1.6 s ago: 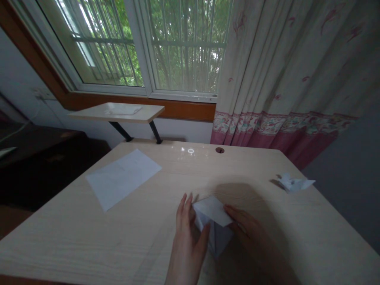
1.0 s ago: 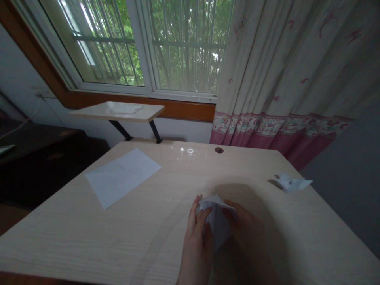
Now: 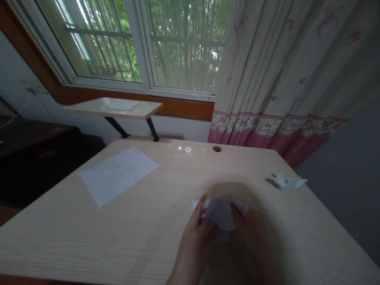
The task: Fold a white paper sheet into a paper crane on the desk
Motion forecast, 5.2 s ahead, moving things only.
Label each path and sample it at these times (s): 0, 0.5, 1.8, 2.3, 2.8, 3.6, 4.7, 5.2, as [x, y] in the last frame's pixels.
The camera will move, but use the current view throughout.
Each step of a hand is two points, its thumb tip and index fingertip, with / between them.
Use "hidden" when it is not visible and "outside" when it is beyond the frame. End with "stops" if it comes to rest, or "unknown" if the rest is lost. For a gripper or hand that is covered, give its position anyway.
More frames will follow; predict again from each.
white partly folded origami paper: [221, 215] [221, 216] [221, 216] [220, 218] [219, 220] [217, 221] [211, 223] [207, 224]
left hand: [212, 230]/[218, 229] [211, 223]/[217, 225] [211, 222]/[217, 222] [209, 222]/[216, 212] [207, 226]/[217, 212] [206, 216]/[202, 196] [207, 207]/[213, 195] [205, 209]/[210, 195]
right hand: [233, 202]/[226, 203] [234, 200]/[229, 194] [238, 199]/[235, 184] [225, 204]/[224, 190] [226, 204]/[225, 189] [227, 203]/[222, 185] [222, 192]/[221, 186] [218, 193]/[215, 189]

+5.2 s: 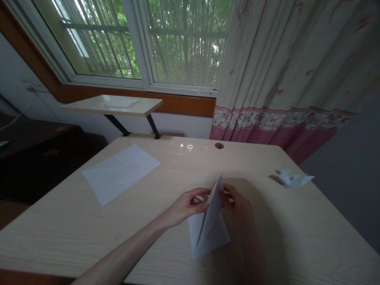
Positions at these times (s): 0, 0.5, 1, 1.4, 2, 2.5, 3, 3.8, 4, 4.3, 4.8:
left hand: [209, 207]/[213, 193] [212, 205]/[212, 197] [210, 201]/[207, 200] [210, 201]/[209, 197] [213, 218]/[212, 192] [199, 204]/[207, 188] [207, 198]/[212, 193] [200, 207]/[204, 202] [199, 207]/[203, 203] [199, 206]/[203, 204] [202, 214]/[211, 206]
right hand: [221, 191]/[217, 187] [219, 195]/[215, 190] [219, 201]/[214, 197] [220, 205]/[216, 210] [217, 202]/[214, 198] [219, 201]/[213, 205] [216, 206]/[211, 203] [218, 210]/[212, 208] [216, 210]/[212, 206] [217, 209]/[212, 208] [220, 204]/[216, 210]

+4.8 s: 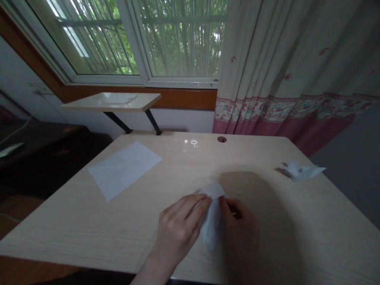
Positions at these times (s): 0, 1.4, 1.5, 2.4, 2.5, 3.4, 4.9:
white partly folded origami paper: [213, 211] [213, 217] [213, 217] [215, 219] [215, 219] [217, 213] [219, 219]
left hand: [203, 209]/[212, 200] [214, 208]/[219, 192] [216, 212]/[219, 193] [212, 196]/[218, 191] [210, 196]/[217, 191] [213, 201]/[216, 189] [208, 219]/[218, 207]
right hand: [222, 198]/[218, 204] [229, 193]/[228, 194] [228, 193]/[227, 194] [228, 196]/[225, 194] [229, 198]/[226, 193] [228, 201]/[226, 194] [244, 226]/[224, 204]

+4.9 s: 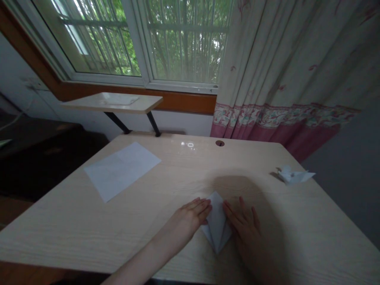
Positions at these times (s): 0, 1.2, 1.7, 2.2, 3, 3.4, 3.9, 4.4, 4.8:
left hand: [206, 221]/[216, 209] [208, 208]/[218, 204] [207, 199]/[213, 190] [209, 199]/[215, 197] [204, 222]/[216, 207] [205, 223]/[216, 207] [205, 222]/[218, 206] [211, 226]/[217, 210] [216, 229]/[217, 210]
right hand: [241, 228]/[222, 207] [233, 212]/[222, 207] [230, 203]/[224, 202] [229, 207]/[219, 200] [226, 229]/[215, 209] [226, 229]/[215, 208] [226, 211]/[218, 202] [230, 214]/[214, 196] [231, 213]/[214, 196]

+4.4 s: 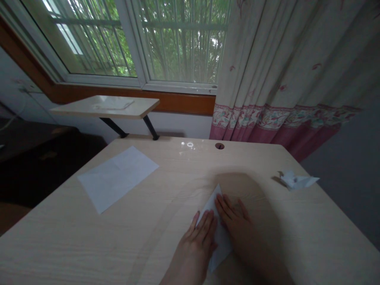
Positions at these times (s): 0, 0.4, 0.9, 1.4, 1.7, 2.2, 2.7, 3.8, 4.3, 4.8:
white partly folded origami paper: [218, 229] [218, 228] [217, 228] [216, 223] stops
left hand: [211, 237]/[218, 220] [217, 241]/[218, 220] [204, 236]/[222, 226] [217, 240]/[218, 224] [218, 241]/[220, 235] [220, 236]/[218, 237] [219, 235]/[220, 236] [210, 226]/[214, 229] [208, 225]/[213, 229] [209, 224]/[213, 224]
right hand: [232, 223]/[215, 203] [233, 222]/[215, 203] [228, 224]/[220, 206] [231, 237]/[220, 218] [238, 246]/[225, 226] [239, 245]/[219, 228] [237, 243]/[219, 232] [226, 225]/[225, 230] stops

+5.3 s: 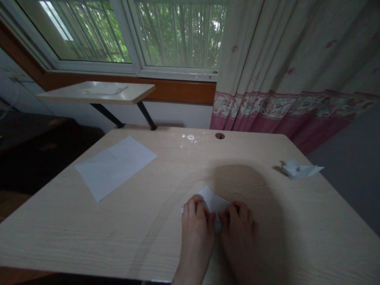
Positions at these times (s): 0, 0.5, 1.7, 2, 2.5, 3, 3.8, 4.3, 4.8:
left hand: [207, 212]/[208, 214] [205, 210]/[203, 212] [201, 215]/[208, 211] [213, 215]/[210, 210] [215, 216]/[200, 200] [203, 217]/[211, 208] [203, 245]/[220, 234] [199, 230]/[215, 227] [207, 232]/[214, 225]
right hand: [226, 212]/[225, 214] [225, 213]/[229, 214] [239, 215]/[236, 215] [238, 214]/[235, 215] [229, 199]/[225, 197] [227, 208]/[223, 192] [233, 221]/[220, 208] [228, 233]/[213, 216] [226, 231]/[214, 217]

